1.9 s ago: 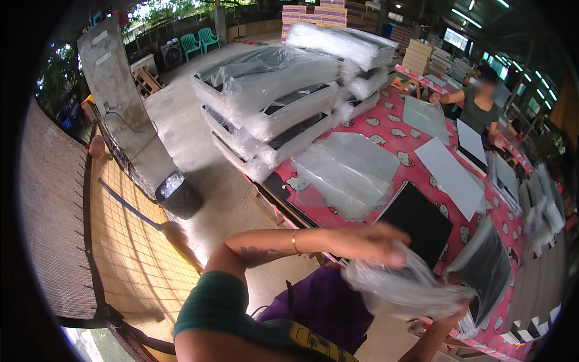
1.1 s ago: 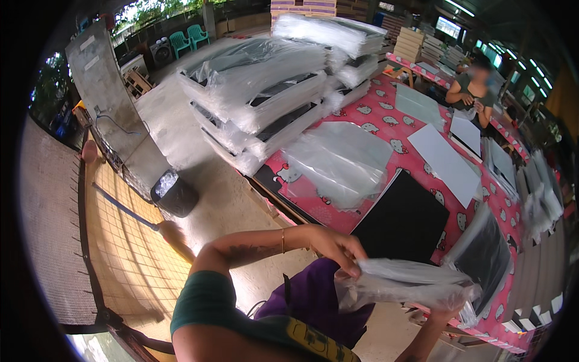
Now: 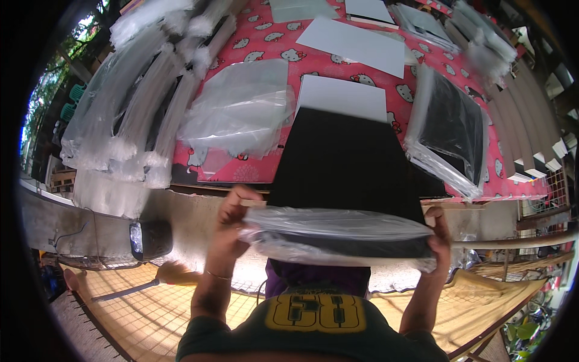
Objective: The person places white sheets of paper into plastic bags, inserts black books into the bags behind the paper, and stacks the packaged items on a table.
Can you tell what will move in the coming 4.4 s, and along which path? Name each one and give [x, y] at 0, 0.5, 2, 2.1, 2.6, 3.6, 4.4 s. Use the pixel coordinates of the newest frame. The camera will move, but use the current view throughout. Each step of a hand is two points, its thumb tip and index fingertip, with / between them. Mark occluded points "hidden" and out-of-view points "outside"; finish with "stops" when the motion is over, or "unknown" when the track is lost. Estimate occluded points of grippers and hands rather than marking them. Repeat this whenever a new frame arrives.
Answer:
black and white board: [342, 176] [346, 55] [454, 129] stops
clear plastic bag: [337, 235] [347, 53] [454, 131] stops
clear plastic bag: hidden hidden [233, 109] [233, 109] [232, 141] [291, 153] [325, 155]
left hand: [254, 228]/[255, 202] [264, 112]/[272, 107] [241, 142]/[239, 134] [241, 159]/[239, 151] [214, 147]/[212, 150] [217, 123]/[219, 127] [254, 130]/[250, 127]
right hand: [432, 235]/[430, 209] [401, 125]/[395, 122] [388, 148]/[385, 140] [280, 172]/[275, 159] [244, 144]/[244, 129] [394, 150]/[384, 142] [400, 172]/[384, 148]

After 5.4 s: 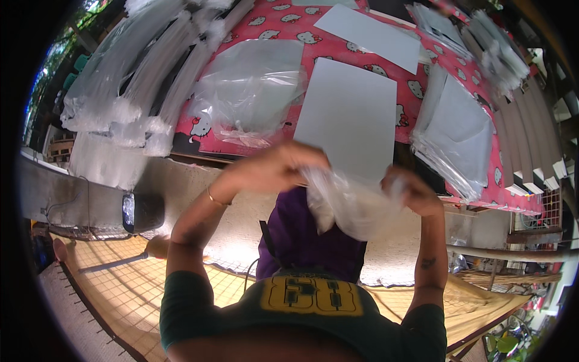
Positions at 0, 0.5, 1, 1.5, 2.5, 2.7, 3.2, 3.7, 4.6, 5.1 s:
black and white board: [348, 122] [348, 122] [348, 122] [358, 144] [424, 28] [427, 22] [434, 31] [471, 109] [465, 132] [460, 130]
clear plastic bag: [351, 201] [365, 168] [332, 200] [352, 175] [423, 26] [427, 20] [435, 27] [471, 109] [465, 132] [460, 130]
clear plastic bag: hidden hidden hidden hidden hidden hidden hidden hidden [257, 81] [244, 95]
left hand: [317, 180]/[320, 175] [310, 147]/[315, 157] [278, 190]/[284, 164] [208, 129]/[238, 106] [291, 68]/[278, 39] [338, 39]/outside [335, 49]/[342, 51] [440, 116]/[439, 109] [247, 116]/[244, 94] [242, 144]/[239, 135]
right hand: [400, 187]/[387, 180] [441, 188]/[424, 173] [386, 215]/[391, 195] [484, 191]/[473, 154] [447, 95]/[447, 91] [446, 94]/[447, 89] [464, 98]/[462, 94] [492, 168]/[490, 163] [459, 172]/[471, 166] [260, 180]/[250, 182]

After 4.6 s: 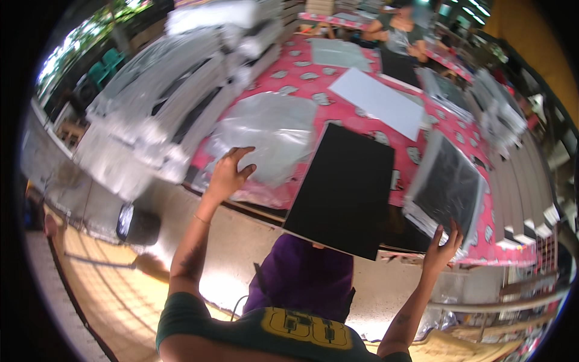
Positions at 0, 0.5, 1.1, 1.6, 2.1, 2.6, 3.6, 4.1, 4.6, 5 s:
black and white board: [346, 188] [346, 188] [346, 188] [346, 188] [346, 188] [346, 188] [346, 188] [342, 211] [356, 109] [351, 115]
clear plastic bag: [265, 138] [252, 148] [280, 202] [290, 200] [329, 195] [357, 241] [323, 261] [326, 266] [360, 100] [352, 115]
left hand: [252, 168]/[252, 147] [245, 192]/[243, 184] [258, 204]/[255, 204] [224, 179]/[221, 177] [271, 171]/[255, 176] [306, 221]/[313, 228] [278, 243]/[277, 241] [272, 245]/[266, 241] [277, 98]/[285, 96] [286, 151]/[290, 147]
right hand: [441, 226]/[453, 220] [258, 227]/[248, 227] [286, 225]/[288, 215] [357, 216]/[361, 188] [400, 223]/[412, 212] [424, 229]/[412, 230] [376, 271]/[380, 257] [389, 274]/[393, 265] [426, 146]/[421, 140] [379, 182]/[376, 181]

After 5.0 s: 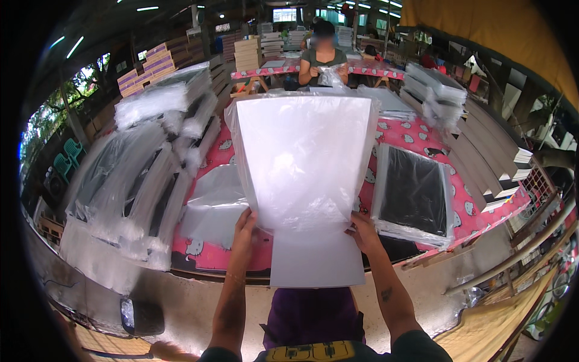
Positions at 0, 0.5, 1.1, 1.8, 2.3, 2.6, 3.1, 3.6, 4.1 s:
black and white board: [303, 163] [402, 153] [415, 192] stops
clear plastic bag: [303, 163] [402, 153] [416, 193] stops
clear plastic bag: hidden hidden [232, 206] [249, 226] [339, 217] [340, 218] [380, 232] [311, 237] [319, 267]
left hand: [255, 214]/[258, 209] [359, 188]/[362, 196] [341, 224]/[344, 218] [244, 226]/[242, 218] [226, 221]/[222, 203] [300, 225]/[302, 217] [186, 193]/[176, 187] [275, 218]/[274, 222] [300, 258]/[310, 255]
right hand: [348, 214]/[345, 214] [441, 204]/[435, 203] [452, 228]/[460, 225] [267, 229]/[269, 224] [416, 197]/[406, 194] [344, 227]/[341, 222] [449, 216]/[444, 211] [335, 246]/[335, 240] [326, 281]/[315, 280]

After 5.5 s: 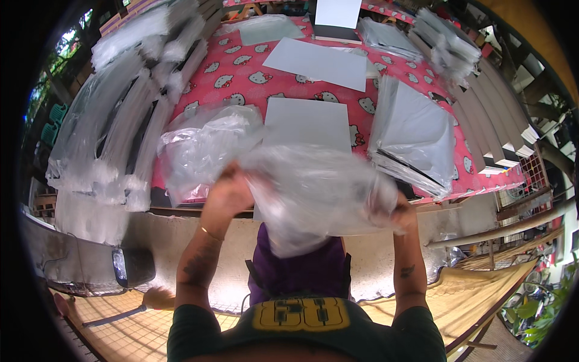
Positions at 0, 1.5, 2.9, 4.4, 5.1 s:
black and white board: [306, 149] [307, 115] [427, 127] [410, 134] [410, 134]
clear plastic bag: [317, 195] [305, 117] [428, 129] [410, 134] [410, 134]
clear plastic bag: hidden hidden [211, 152] [284, 137] [282, 145]
left hand: [242, 179]/[263, 171] [176, 134]/[196, 105] [386, 135]/[385, 139] [250, 153]/[244, 152] [256, 111]/[252, 128]
right hand: [410, 214]/[376, 195] [444, 131]/[425, 100] [458, 176]/[460, 170] [343, 116]/[321, 119] [313, 130]/[314, 120]

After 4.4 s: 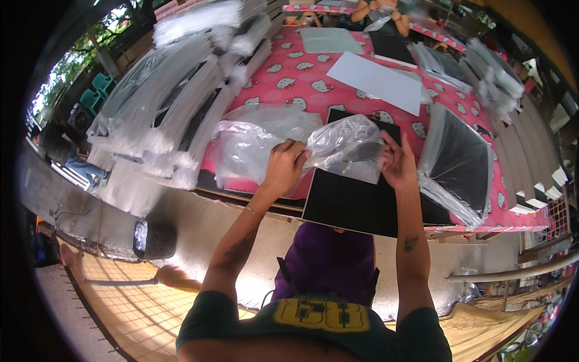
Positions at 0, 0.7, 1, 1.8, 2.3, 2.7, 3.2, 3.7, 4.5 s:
clear plastic bag: [344, 147] [344, 153] [316, 143] [344, 189] [341, 188] [361, 211] [340, 198] [363, 224] [346, 242]
left hand: [311, 156]/[304, 153] [329, 117]/[321, 132] [346, 158]/[342, 158] [291, 160]/[290, 150] [304, 164]/[305, 163] [332, 199]/[329, 206] [285, 168]/[306, 171] [298, 218]/[304, 220] [298, 227]/[302, 211]
right hand: [400, 136]/[380, 136] [376, 144]/[377, 135] [373, 155]/[374, 156] [393, 199]/[391, 191] [439, 191]/[432, 195] [437, 188]/[417, 185] [403, 209]/[385, 201] [417, 211]/[405, 206] [397, 249]/[401, 233]

